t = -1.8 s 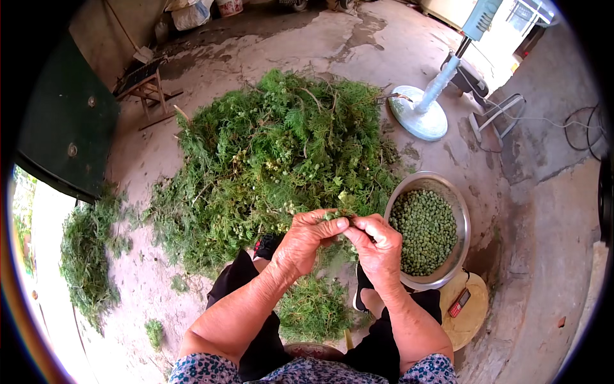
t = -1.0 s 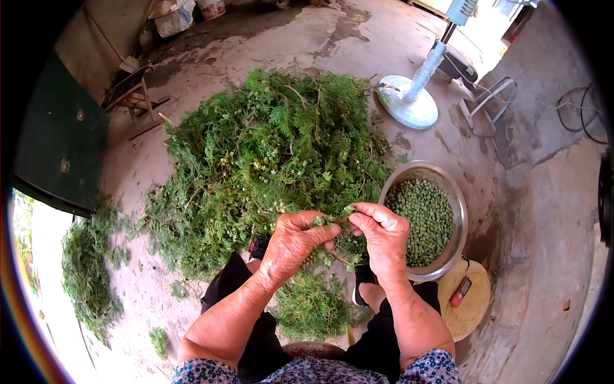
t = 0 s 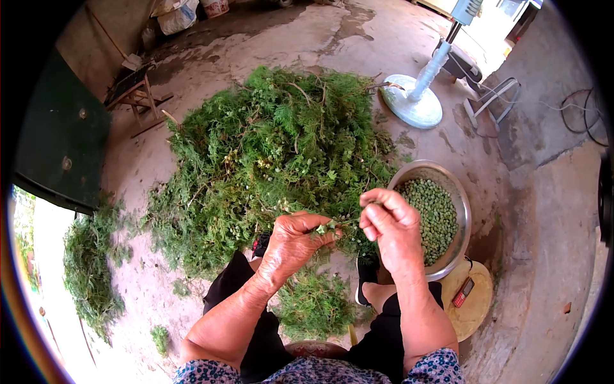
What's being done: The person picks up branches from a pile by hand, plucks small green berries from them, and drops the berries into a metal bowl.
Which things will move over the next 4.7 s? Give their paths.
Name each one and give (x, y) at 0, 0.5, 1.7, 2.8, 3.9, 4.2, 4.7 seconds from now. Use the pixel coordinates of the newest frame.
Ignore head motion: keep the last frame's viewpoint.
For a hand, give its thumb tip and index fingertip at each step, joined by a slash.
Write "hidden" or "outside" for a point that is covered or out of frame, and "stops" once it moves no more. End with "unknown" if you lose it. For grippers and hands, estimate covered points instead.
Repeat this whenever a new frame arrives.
small cypress sprig: (332, 228) (332, 229) (318, 205) (327, 211) (323, 220) (330, 211) (349, 210)
left hand: (335, 238)/(332, 225) (338, 238)/(337, 228) (293, 187)/(294, 193) (334, 216)/(336, 222) (327, 211)/(331, 218) (317, 195)/(322, 201) (337, 203)/(337, 205)
right hand: (367, 209)/(364, 200) (344, 220)/(342, 221) (346, 216)/(341, 214) (342, 216)/(344, 201) (395, 191)/(387, 193) (465, 207)/(457, 204) (377, 207)/(369, 201)

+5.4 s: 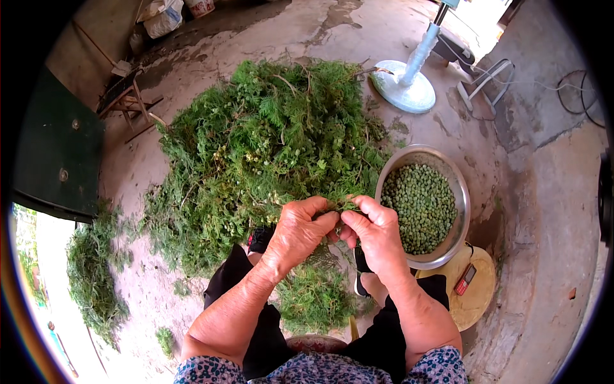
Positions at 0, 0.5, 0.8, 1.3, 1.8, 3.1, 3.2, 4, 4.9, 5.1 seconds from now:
small cypress sprig: (336, 207) (338, 205) (336, 204) (337, 205) (318, 205) (330, 215) (329, 215) (79, 260) hidden hidden
left hand: (339, 218)/(338, 219) (336, 207)/(337, 210) (331, 206)/(332, 208) (334, 208)/(335, 211) (306, 185)/(313, 183) (336, 220)/(329, 181) (336, 221)/(331, 182) (67, 262)/(71, 256) (200, 192)/(211, 185) (195, 196)/(206, 187)
right hand: (343, 216)/(341, 209) (358, 204)/(349, 208) (360, 201)/(347, 202) (356, 204)/(350, 200) (459, 190)/(468, 186) (341, 217)/(339, 205) (341, 215)/(339, 208) (405, 203)/(406, 194) (337, 269)/(337, 267) (334, 271)/(334, 268)

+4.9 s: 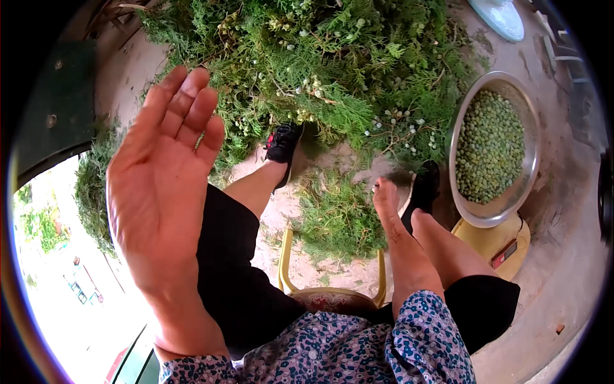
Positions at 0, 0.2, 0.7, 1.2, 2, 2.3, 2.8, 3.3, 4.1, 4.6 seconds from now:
forked cypress branch with berries: (398, 130) (398, 130) (398, 130) (398, 130) (398, 130) (398, 130) (397, 128) (405, 107) outside outside
left hand: (145, 103)/(177, 79) (135, 115)/(169, 84) (138, 129)/(173, 97) (128, 140)/(165, 86) (185, 90)/(218, 65) (205, 83)/(238, 61) (226, 85)/(256, 70) (287, 113)/(310, 97) (293, 374)/(301, 343) outside/(260, 376)
right hand: (375, 187)/(376, 184) (372, 188)/(372, 184) (322, 180)/(318, 173) (342, 174)/(336, 164) (442, 153)/(445, 147) (382, 157)/(378, 159) (386, 155)/(382, 158) (385, 142)/(381, 140) (291, 341)/(288, 316) outside

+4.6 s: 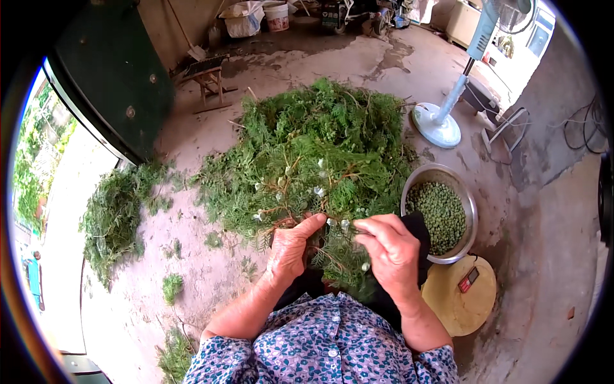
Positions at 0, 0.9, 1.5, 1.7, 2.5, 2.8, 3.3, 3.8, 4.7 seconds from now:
forked cypress branch with berries: (317, 197) (331, 203) (333, 205) (339, 205) (335, 204) (313, 199) (319, 195) (332, 205) (351, 207)
handful of green berries: hidden hidden hidden hidden hidden (389, 234) (402, 233) (412, 231) hidden
left hand: (321, 216)/(317, 215) (325, 228)/(325, 226) (319, 226)/(320, 228) (323, 227)/(324, 231) (316, 228)/(317, 227) (301, 214)/(302, 213) (299, 213)/(303, 213) (311, 220)/(312, 224) (337, 237)/(335, 239)
right hand: (362, 236)/(362, 223) (346, 241)/(351, 227) (376, 231)/(372, 228) (360, 229)/(350, 223) (361, 233)/(355, 234) (393, 225)/(386, 226) (353, 246)/(353, 237) (417, 220)/(416, 219) (366, 229)/(368, 218)

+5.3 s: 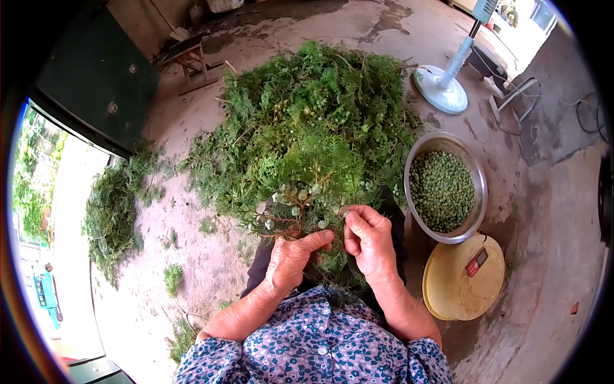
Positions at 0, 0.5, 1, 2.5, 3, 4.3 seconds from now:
forked cypress branch with berries: (315, 211) (313, 213) (318, 215) (338, 217) (338, 221) (341, 227)
left hand: (328, 233)/(325, 232) (325, 232)/(323, 232) (322, 233)/(323, 234) (329, 235)/(323, 234) (333, 240)/(331, 246) (342, 252)/(337, 251)
right hand: (353, 211)/(348, 212) (339, 228)/(342, 221) (399, 204)/(395, 200) (382, 211)/(376, 204) (373, 218)/(369, 208) (354, 239)/(345, 218)

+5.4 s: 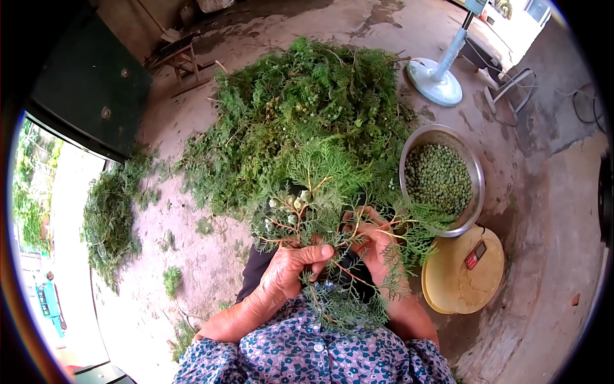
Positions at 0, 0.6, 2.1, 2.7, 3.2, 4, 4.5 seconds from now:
left hand: (332, 246)/(329, 249) (337, 252)/(330, 260) (339, 254)/(327, 272) (331, 238)/(330, 247) (334, 238)/(333, 258) (335, 246)/(331, 263) (328, 243)/(327, 260)
right hand: (361, 225)/(358, 209) (340, 242)/(334, 223) (344, 240)/(343, 222) (476, 178)/(475, 177) (351, 212)/(352, 192) (333, 218)/(338, 207) (370, 199)/(366, 197)

